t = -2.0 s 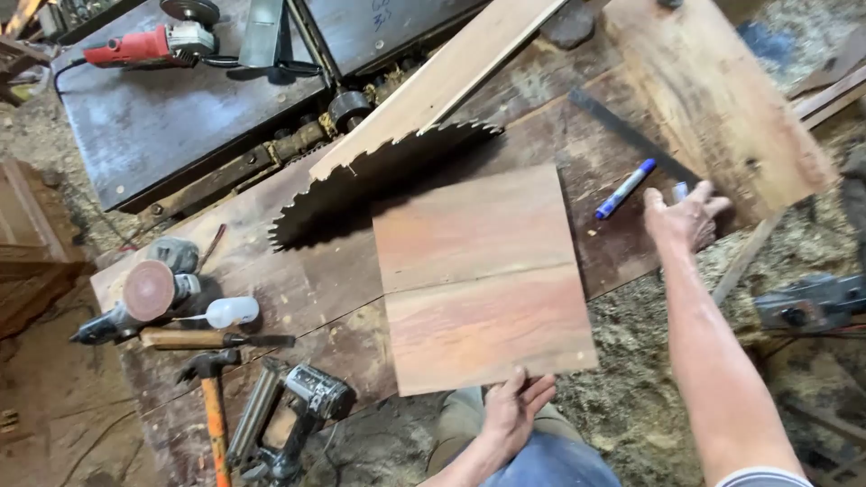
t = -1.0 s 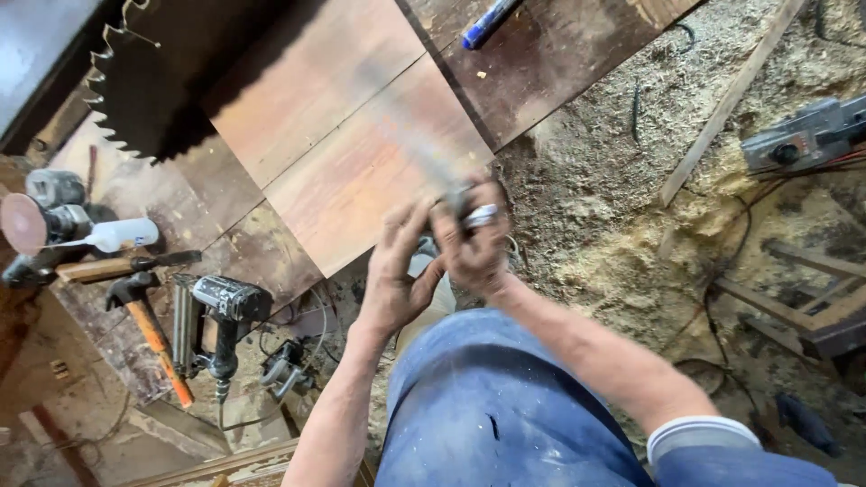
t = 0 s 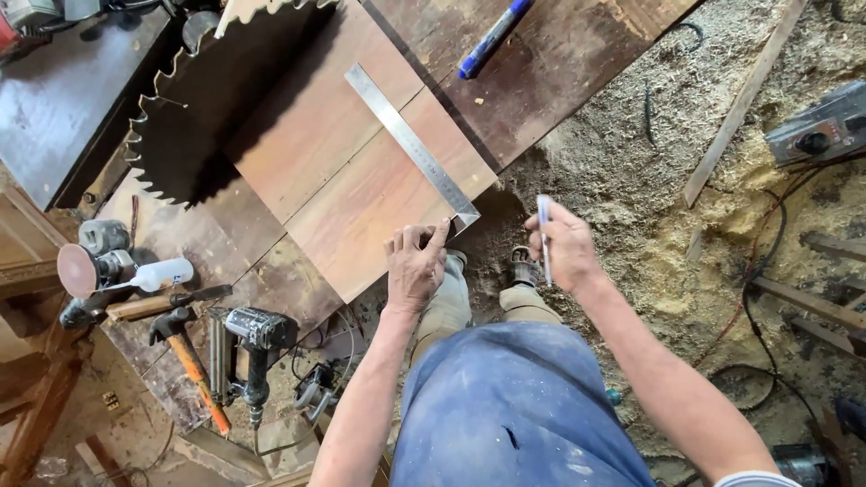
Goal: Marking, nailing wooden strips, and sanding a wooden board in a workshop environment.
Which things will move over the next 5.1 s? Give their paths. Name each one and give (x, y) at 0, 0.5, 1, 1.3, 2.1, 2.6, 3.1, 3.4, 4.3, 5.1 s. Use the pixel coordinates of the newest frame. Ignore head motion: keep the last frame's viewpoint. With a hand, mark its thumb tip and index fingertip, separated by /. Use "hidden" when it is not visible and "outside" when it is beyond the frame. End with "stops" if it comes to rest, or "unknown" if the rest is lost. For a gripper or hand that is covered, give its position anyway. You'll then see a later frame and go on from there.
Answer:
metal try square: (414, 146) (413, 150) (413, 150) (410, 147) (346, 228) (319, 236) (316, 243) (339, 218) (329, 233) (327, 227)
thin white and blue pen: (545, 239) (533, 152) (391, 74) (380, 70) (519, 233) (366, 264) (370, 242) (343, 329) (355, 345) (260, 196)
left hand: (437, 248)/(447, 222) (438, 251)/(447, 222) (440, 252)/(445, 228) (438, 250)/(445, 225) (402, 306)/(393, 303) (415, 286)/(426, 291) (395, 273)/(400, 277) (376, 333)/(377, 327) (385, 343)/(384, 338) (264, 208)/(265, 206)
right hand: (540, 223)/(524, 213) (553, 96)/(508, 118) (368, 70)/(363, 62) (362, 67)/(357, 67) (510, 241)/(493, 231) (409, 280)/(369, 273) (430, 266)/(360, 264) (427, 246)/(379, 248) (411, 265)/(373, 280) (414, 275)/(381, 277)

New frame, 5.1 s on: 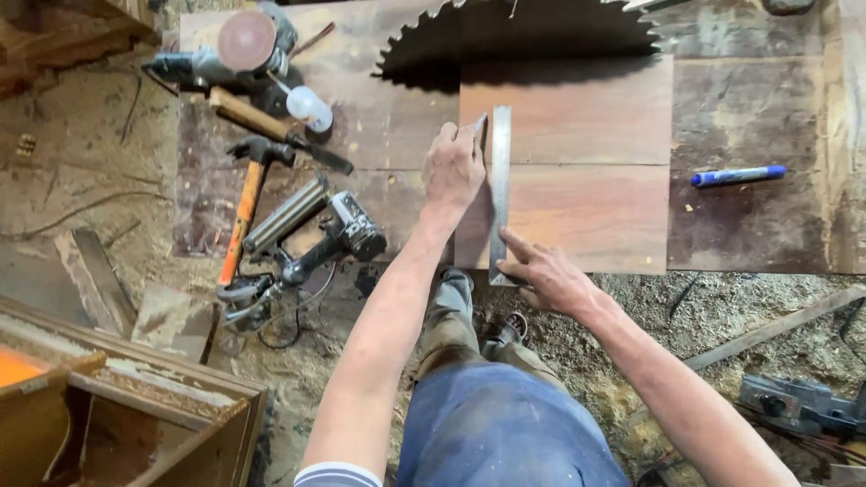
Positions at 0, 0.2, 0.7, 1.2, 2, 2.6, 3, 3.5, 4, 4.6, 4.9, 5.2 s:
metal try square: (499, 198) (502, 194) (506, 202) (510, 201) (616, 235) outside outside outside outside outside hidden hidden
thin white and blue pen: (479, 130) (485, 119) (476, 125) (521, 190) (609, 317) (670, 238) (713, 181) (761, 120) (761, 120) (761, 120) (761, 120) hidden
pneumatic nail gun: (315, 233) (315, 233) (315, 233) (315, 233) (315, 233) (315, 233) (315, 233) (315, 233) (315, 233) (374, 161) (445, 120) (455, 127)
left hand: (475, 142)/(472, 140) (475, 137)/(475, 135) (465, 140)/(468, 135) (478, 193)/(476, 198) (575, 342)/(581, 320) (479, 259)/(477, 246) (484, 271)/(481, 254) (524, 208)/(515, 183) (329, 261)/(325, 210) (387, 175)/(375, 194) (450, 132)/(432, 135) (459, 139)/(443, 140)
right hand: (527, 290)/(498, 269) (528, 290)/(498, 269) (526, 290)/(500, 268) (523, 290)/(499, 269) (614, 300)/(596, 269) (796, 128)/(773, 116) (763, 130)/(760, 93) (595, 185)/(604, 156) (577, 144)/(585, 160) (546, 107)/(560, 76) stops

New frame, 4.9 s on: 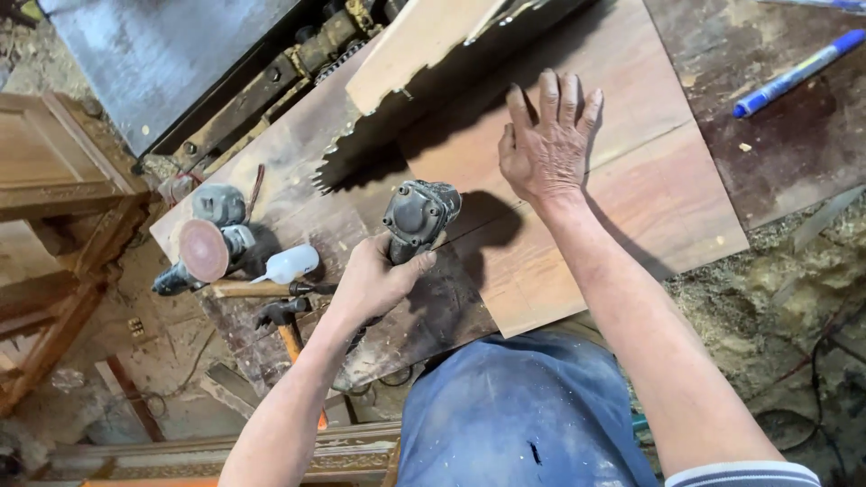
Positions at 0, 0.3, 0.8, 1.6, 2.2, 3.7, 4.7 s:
pneumatic nail gun: (417, 227) (432, 223) (446, 242) (456, 271) (477, 306) (480, 335) (535, 336)
left hand: (428, 257)/(413, 265) (440, 254)/(427, 257) (454, 273)/(447, 267) (464, 300)/(458, 292) (451, 334)/(472, 322) (449, 373)/(468, 317) (542, 373)/(533, 372)
right hand: (510, 130)/(515, 87) (511, 130)/(514, 88) (511, 131)/(515, 88) (510, 130)/(514, 86) (508, 131)/(514, 87) (507, 131)/(514, 88) (639, 163)/(607, 154)

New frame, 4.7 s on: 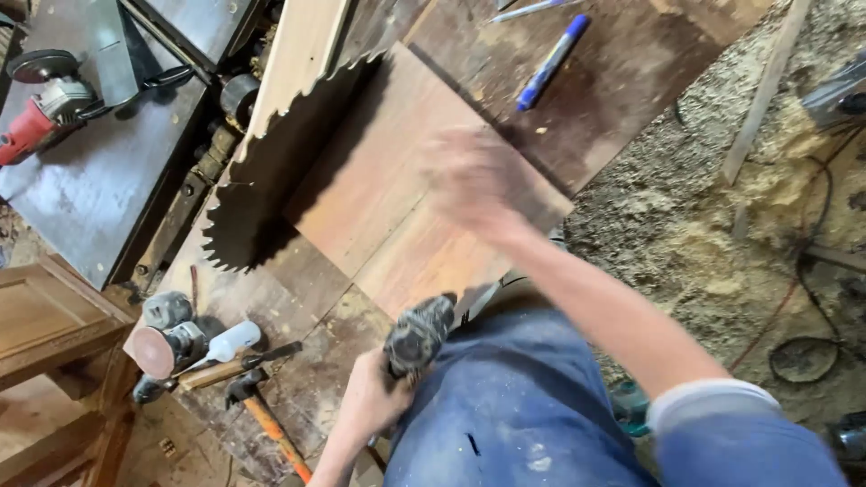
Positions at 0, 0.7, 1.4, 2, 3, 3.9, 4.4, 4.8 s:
pneumatic nail gun: (417, 338) (506, 249) (437, 196) (453, 203) (480, 221) (408, 158) (384, 145) (401, 151)
left hand: (422, 368)/(418, 370) (533, 274)/(514, 280) (472, 206)/(455, 228) (476, 217)/(466, 240) (518, 244)/(495, 236) (443, 169)/(435, 185) (413, 157)/(396, 147) (437, 165)/(424, 166)
right hand: (448, 170)/(422, 172) (536, 214)/(541, 212) (546, 213)/(548, 211) stops

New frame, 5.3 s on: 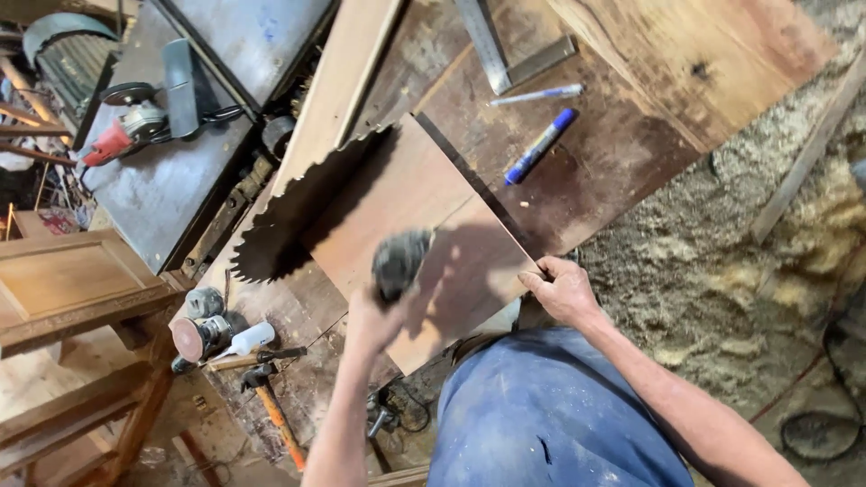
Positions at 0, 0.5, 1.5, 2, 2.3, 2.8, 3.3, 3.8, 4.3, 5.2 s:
square wooden panel with two strips: (414, 249) (414, 249) (414, 249) (414, 249) (414, 249) (414, 249) (414, 249) (364, 298) (390, 376) (388, 382)
pneumatic nail gun: (398, 268) (315, 333) (302, 321) stops
claw hammer with orange handle: (272, 407) (272, 407) (265, 411) (335, 344) (402, 272) (378, 301) (323, 423) (311, 407) (292, 415) (292, 415)
left hand: (423, 296)/(410, 311) (324, 351)/(295, 335) (277, 399)/(267, 404) (356, 352)/(336, 328) (409, 274)/(419, 245) (391, 306)/(392, 291) (322, 411)/(306, 411) (311, 397)/(299, 394) (332, 447)/(337, 445) (295, 453)/(319, 413)
right hand: (525, 275)/(532, 278) (469, 276)/(472, 239) (432, 250)/(431, 225) (480, 197)/(467, 189) (483, 198)/(475, 196) (480, 201)/(477, 197) (476, 212)/(492, 195) (405, 296)/(412, 286) (355, 475)/(355, 477) outside/(444, 443)

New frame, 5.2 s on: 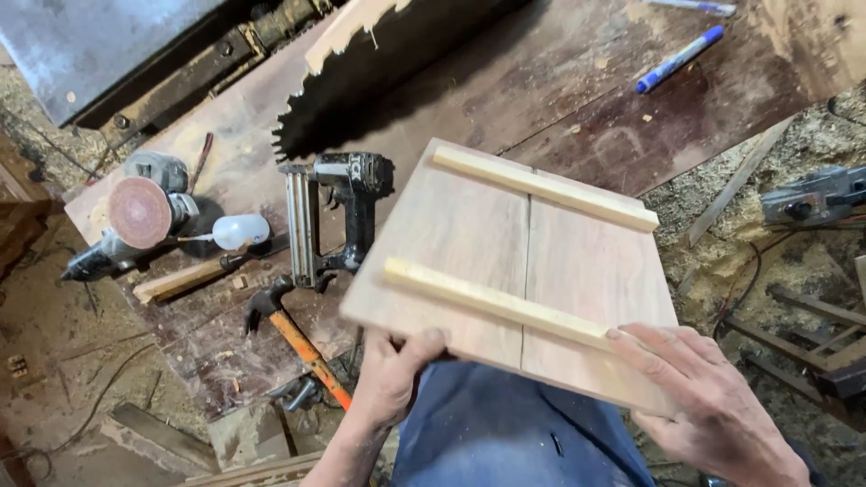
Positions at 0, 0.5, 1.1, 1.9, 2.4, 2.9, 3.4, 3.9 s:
square wooden panel with two strips: (525, 271) (533, 216) (532, 217) (589, 194) (567, 256) (528, 227) (539, 203) (577, 188)
left hand: (440, 334)/(437, 299) (461, 311)/(462, 317) (439, 281)/(421, 255) (413, 241)/(406, 242) (433, 216)/(435, 197) (407, 233)/(402, 205) (380, 261)/(355, 233) (482, 281)/(478, 293)
right hand: (639, 406)/(614, 336) (579, 308)/(572, 283) (617, 221)/(619, 229) (755, 224)/(745, 225) (765, 212)/(700, 219) (636, 222)/(627, 219) (641, 212)/(620, 223) (689, 139)/(707, 175)

